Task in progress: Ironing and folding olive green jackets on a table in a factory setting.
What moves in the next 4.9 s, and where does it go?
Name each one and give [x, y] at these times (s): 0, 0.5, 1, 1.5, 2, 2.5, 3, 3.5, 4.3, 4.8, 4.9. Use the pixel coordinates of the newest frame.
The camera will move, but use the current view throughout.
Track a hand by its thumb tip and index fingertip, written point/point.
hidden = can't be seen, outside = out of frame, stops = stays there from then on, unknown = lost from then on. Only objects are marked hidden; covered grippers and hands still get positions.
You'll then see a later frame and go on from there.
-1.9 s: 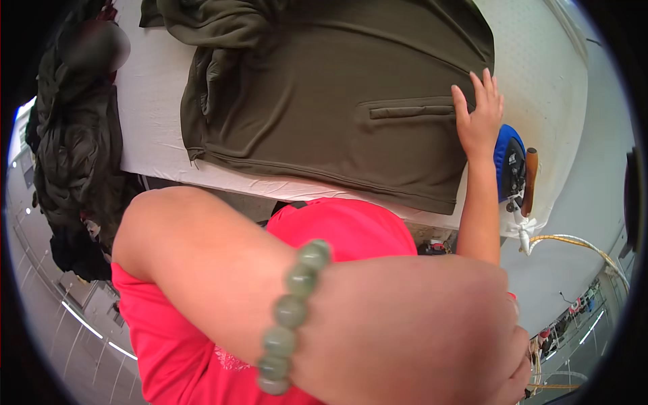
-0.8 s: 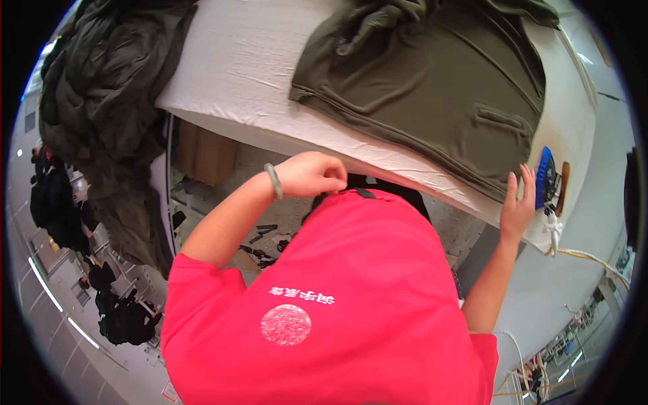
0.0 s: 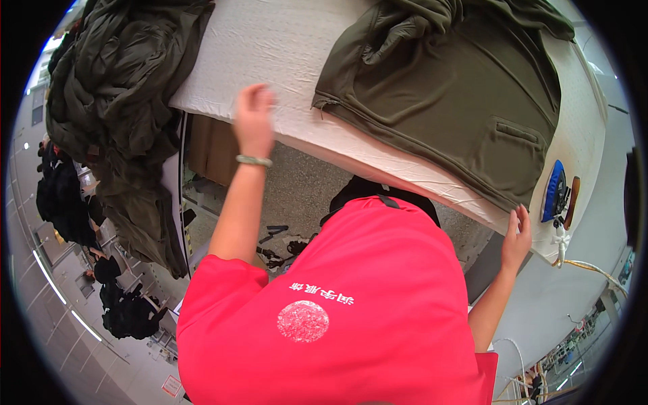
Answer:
blue steam iron with wooden handle: [559, 194] [559, 194] [559, 194] [559, 194] [559, 194] [559, 194] [555, 164] [459, 45] [503, 133] [558, 151] [562, 159]
left hand: [270, 91]/[267, 87] [468, 196]/[479, 186] [512, 135]/[517, 124] [512, 96]/[513, 94] [526, 144]/[535, 122] [524, 141]/[531, 115] [476, 70]/[477, 40] [450, 120]/[451, 103] unknown
right hand: [514, 213]/[519, 206] [409, 201]/[421, 164] [538, 158]/[541, 150] [542, 119]/[541, 115] [533, 122]/[543, 108] [562, 184]/[575, 175] [562, 169]/[562, 172] [481, 52]/[480, 40] [516, 154]/[513, 138] [561, 155]/[564, 155] [565, 161]/[570, 161]

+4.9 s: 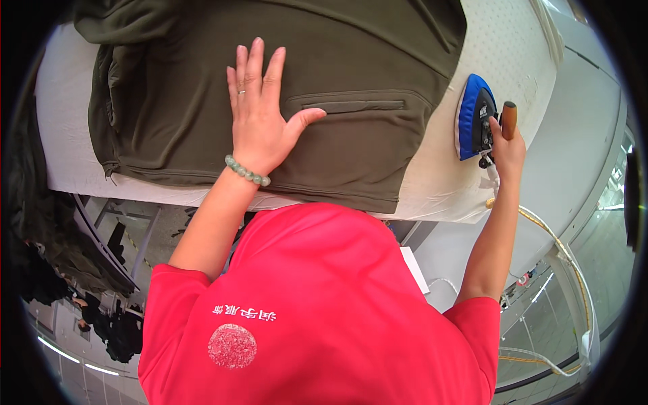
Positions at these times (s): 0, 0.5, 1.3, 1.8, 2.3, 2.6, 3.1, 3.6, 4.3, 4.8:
olive green jacket: [283, 91] [286, 83] [289, 84] [278, 82] [278, 82] [278, 82] [268, 84] [245, 87] [249, 35] [243, 57]
left hand: [319, 109]/[285, 53] [312, 95]/[271, 41] [309, 94]/[277, 51] [359, 135]/[369, 99] [332, 138]/[325, 91] [332, 138]/[325, 91] [265, 136]/[236, 99] [104, 125]/[112, 132] [106, 75]/[106, 93] [109, 107]/[109, 121]
right hand: [488, 122]/[498, 121] [393, 97]/[398, 96] [393, 107]/[403, 103] [360, 123]/[375, 93] [361, 131]/[385, 93] [488, 120]/[519, 111] [405, 153]/[408, 149] [402, 153]/[398, 165] [438, 110]/[428, 130] [432, 125]/[436, 141]

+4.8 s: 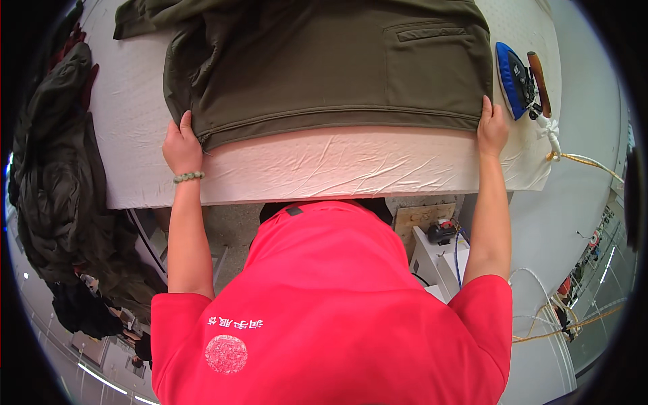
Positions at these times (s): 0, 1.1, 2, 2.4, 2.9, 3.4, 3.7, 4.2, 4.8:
olive green jacket: [324, 56] [354, 54] [326, 54] [305, 42] [308, 46] [310, 58] [326, 51] [338, 56] [349, 58]
blue steam iron with wooden handle: [519, 81] [516, 78] [422, 122] [262, 129] [253, 134] [395, 113] [253, 131] [518, 125] [527, 122]
left hand: [187, 112]/[184, 129] [469, 157]/[478, 123] [191, 130]/[197, 140] [200, 126]/[203, 133] [201, 128]/[205, 134] [196, 130]/[202, 137] [196, 129]/[199, 135] [178, 130]/[183, 137] [170, 102]/[165, 126]
right hand: [483, 98]/[489, 113] [528, 83]/[545, 73] [431, 130]/[438, 112] [274, 131]/[278, 109] [273, 143]/[274, 120] [401, 115]/[417, 105] [266, 144]/[271, 127] [524, 123]/[529, 126] [491, 97]/[490, 116]

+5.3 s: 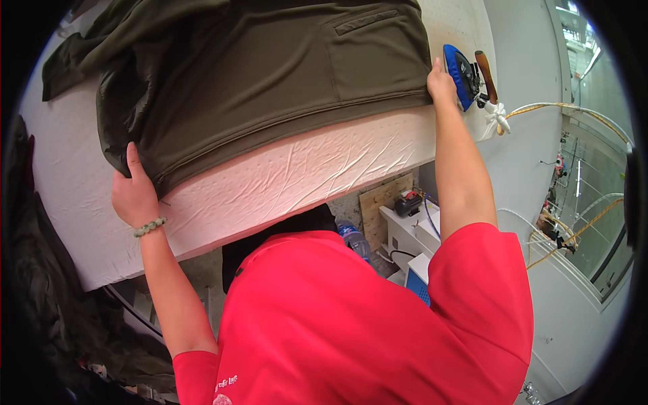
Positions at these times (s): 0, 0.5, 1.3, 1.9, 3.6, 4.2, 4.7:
olive green jacket: [263, 66] [243, 83] [242, 82] [266, 52] outside hidden [179, 130]
left hand: [131, 144]/[131, 161] [132, 157]/[131, 155] [145, 162]/[141, 159] [122, 165]/[125, 179] [296, 208]/[288, 189] unknown
right hand: [438, 60]/[439, 79] [441, 59]/[440, 77] [446, 61]/[446, 80] [421, 65]/[418, 84] [413, 35]/outside unknown

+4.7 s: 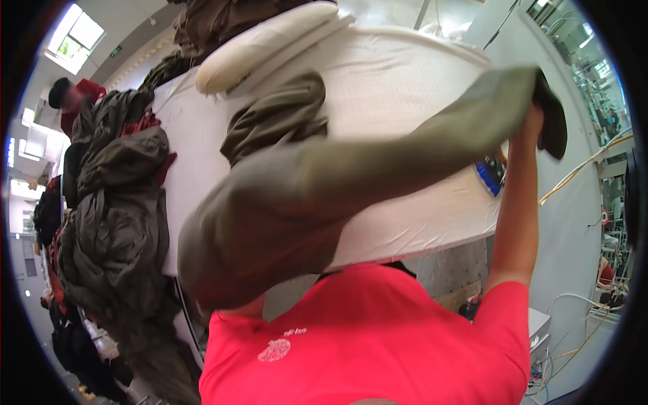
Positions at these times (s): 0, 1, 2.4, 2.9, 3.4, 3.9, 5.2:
olive green jacket: [294, 187] [326, 193] [329, 194] [377, 167] [434, 184] [355, 43] [318, 156]
blue steam iron with wooden handle: [492, 170] [445, 164] [480, 161] stops
left hand: [347, 127]/[338, 96] [350, 240]/[351, 237] [391, 215]/[398, 210] [328, 224]/[340, 222] [290, 156]/[295, 147] [92, 108]/[105, 114] [205, 256]/[212, 251]
right hand: [507, 74]/[501, 68] [451, 169]/[451, 161] [391, 181]/[403, 206] [508, 146]/[494, 136] [564, 169]/[545, 158] [520, 10]/[507, 2] [443, 112]/[449, 117]

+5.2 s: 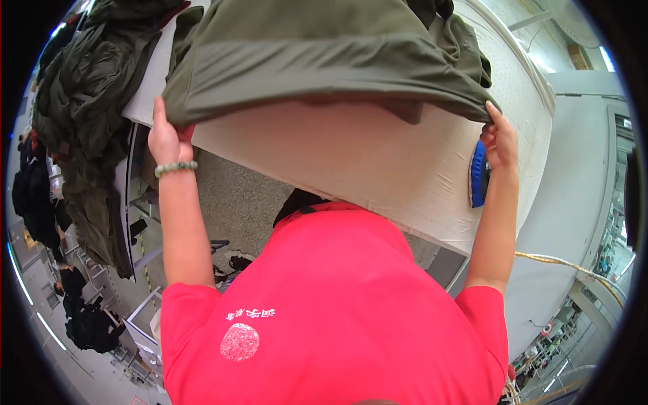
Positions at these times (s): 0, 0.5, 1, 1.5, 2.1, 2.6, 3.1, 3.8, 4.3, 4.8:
olive green jacket: [324, 46] [331, 83] [323, 89] [318, 96] [280, 95] [275, 90] [297, 97] [304, 91] [339, 86] [388, 6]
blue steam iron with wooden handle: [480, 174] [480, 174] [484, 164] [479, 152] [272, 104] [195, 138] [323, 132] [328, 112] [495, 163] [499, 168]
left hand: [156, 98]/[168, 97] [199, 131]/[205, 136] [190, 148]/[201, 149] [193, 140]/[208, 132] [197, 145]/[216, 134] [196, 148]/[217, 137] [221, 145]/[226, 140] [195, 140]/[216, 128] [222, 153]/[228, 145] [155, 8]/[152, 14]
right hand: [487, 104]/[490, 115] [446, 140]/[443, 149] [478, 161]/[488, 159] [494, 151]/[498, 156] [335, 100]/[343, 95] [262, 129]/[269, 116] [368, 134]/[379, 124] [362, 122]/[372, 106] [501, 156]/[512, 159] [507, 71]/[502, 94]

